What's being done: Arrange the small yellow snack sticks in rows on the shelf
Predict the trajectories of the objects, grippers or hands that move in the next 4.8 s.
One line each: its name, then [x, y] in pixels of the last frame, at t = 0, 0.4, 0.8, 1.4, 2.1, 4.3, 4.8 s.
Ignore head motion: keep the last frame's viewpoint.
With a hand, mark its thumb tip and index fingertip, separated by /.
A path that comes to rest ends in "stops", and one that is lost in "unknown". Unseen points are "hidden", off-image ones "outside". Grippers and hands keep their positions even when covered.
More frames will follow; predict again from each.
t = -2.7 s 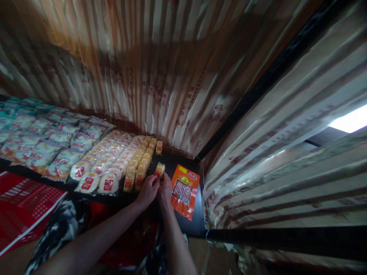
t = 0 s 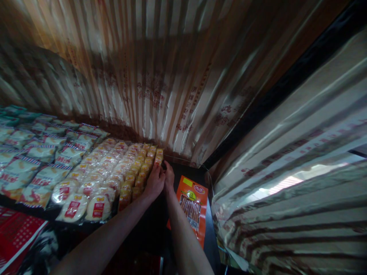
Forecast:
left hand: [163, 175]/[165, 167] [162, 173]/[165, 167] [162, 171]/[164, 165] [162, 171]/[163, 164] [164, 189]/[169, 184] [123, 254]/[123, 246] unknown
right hand: [163, 170]/[164, 162] [162, 169]/[160, 162] [162, 169]/[160, 162] [163, 170]/[161, 161] [164, 185]/[159, 178] unknown

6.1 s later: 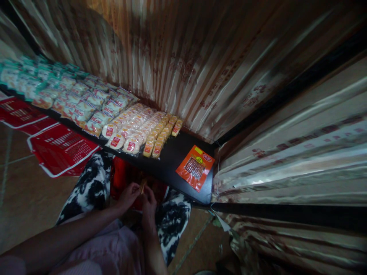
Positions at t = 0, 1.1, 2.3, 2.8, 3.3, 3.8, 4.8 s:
small yellow snack stick pack with red label: [143, 187] [141, 189] [140, 187] [139, 186] [144, 182] [161, 167] [174, 149]
left hand: [141, 190]/[140, 189] [138, 188]/[138, 189] [137, 195]/[139, 192] [137, 193]/[138, 192] [138, 188]/[139, 182] [155, 174]/[156, 169] [169, 159]/[169, 152]
right hand: [144, 195]/[144, 187] [145, 196]/[146, 188] [145, 194]/[142, 190] [144, 193]/[141, 190] [146, 190]/[147, 185] [165, 178]/[165, 171] [176, 156]/[178, 150]

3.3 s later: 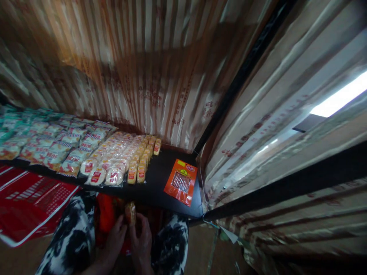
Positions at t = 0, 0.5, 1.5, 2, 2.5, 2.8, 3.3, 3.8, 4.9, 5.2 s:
small yellow snack stick pack with red label: [131, 213] [146, 191] [157, 169] [158, 161] [158, 155] [158, 152] stops
left hand: [127, 223]/[127, 216] [142, 200]/[143, 194] [154, 180]/[153, 172] [156, 171]/[157, 166] [158, 164]/[158, 160] [158, 161]/[159, 158] [159, 160]/[160, 156] [159, 159]/[161, 155] stops
right hand: [134, 223]/[135, 216] [151, 201]/[150, 194] [160, 175]/[160, 169] unknown

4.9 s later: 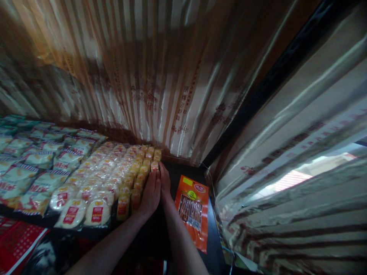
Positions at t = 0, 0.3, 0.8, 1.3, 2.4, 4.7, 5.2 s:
left hand: [159, 180]/[158, 171] [158, 181]/[158, 171] [160, 183]/[159, 174] [159, 202]/[162, 194] outside [132, 259]/[131, 254] [128, 261]/[133, 250]
right hand: [159, 171]/[159, 163] [159, 170]/[158, 162] [162, 175]/[161, 166] [162, 193]/[159, 182] outside [134, 265]/[128, 262] [138, 270]/[133, 264]

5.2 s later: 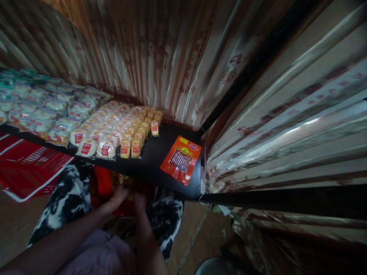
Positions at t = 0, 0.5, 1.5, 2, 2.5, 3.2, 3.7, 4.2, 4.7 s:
small yellow snack stick pack with red label: hidden hidden [127, 190] [125, 193] [123, 194] [121, 194] [123, 196] [124, 195] [127, 193]
left hand: [131, 186]/[136, 182] [129, 186]/[131, 182] [127, 191]/[126, 189] [123, 192]/[125, 190] [121, 195]/[121, 192] [119, 195]/[119, 191] [121, 193]/[122, 191] [122, 192]/[123, 190] [124, 189]/[127, 186]
right hand: [139, 193]/[136, 191] [138, 191]/[133, 186] [131, 199]/[131, 191] [130, 199]/[131, 192] [127, 199]/[129, 193] [125, 200]/[127, 194] [127, 202]/[129, 194] [127, 202]/[129, 194] [129, 201]/[130, 198]

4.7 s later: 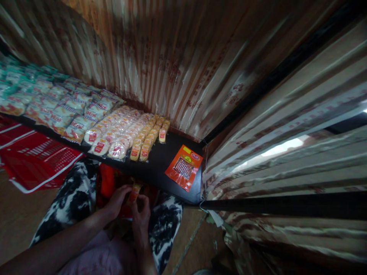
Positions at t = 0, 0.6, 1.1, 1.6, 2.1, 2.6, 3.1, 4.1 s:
small yellow snack stick pack with red label: [134, 193] [139, 188] [145, 182] [146, 178] [152, 171] [156, 164] [160, 156] [163, 146]
left hand: [132, 189]/[134, 187] [134, 185]/[135, 184] [138, 185]/[140, 182] [139, 182]/[142, 179] [145, 175]/[148, 171] [150, 171]/[152, 167] [155, 167]/[157, 160] [161, 158]/[163, 154]
right hand: [136, 200]/[136, 198] [141, 198]/[141, 194] [147, 191]/[149, 184] [149, 188]/[150, 180] [154, 179]/[155, 173] [157, 171]/[159, 166] [161, 163]/[161, 159] [164, 154]/[165, 149]

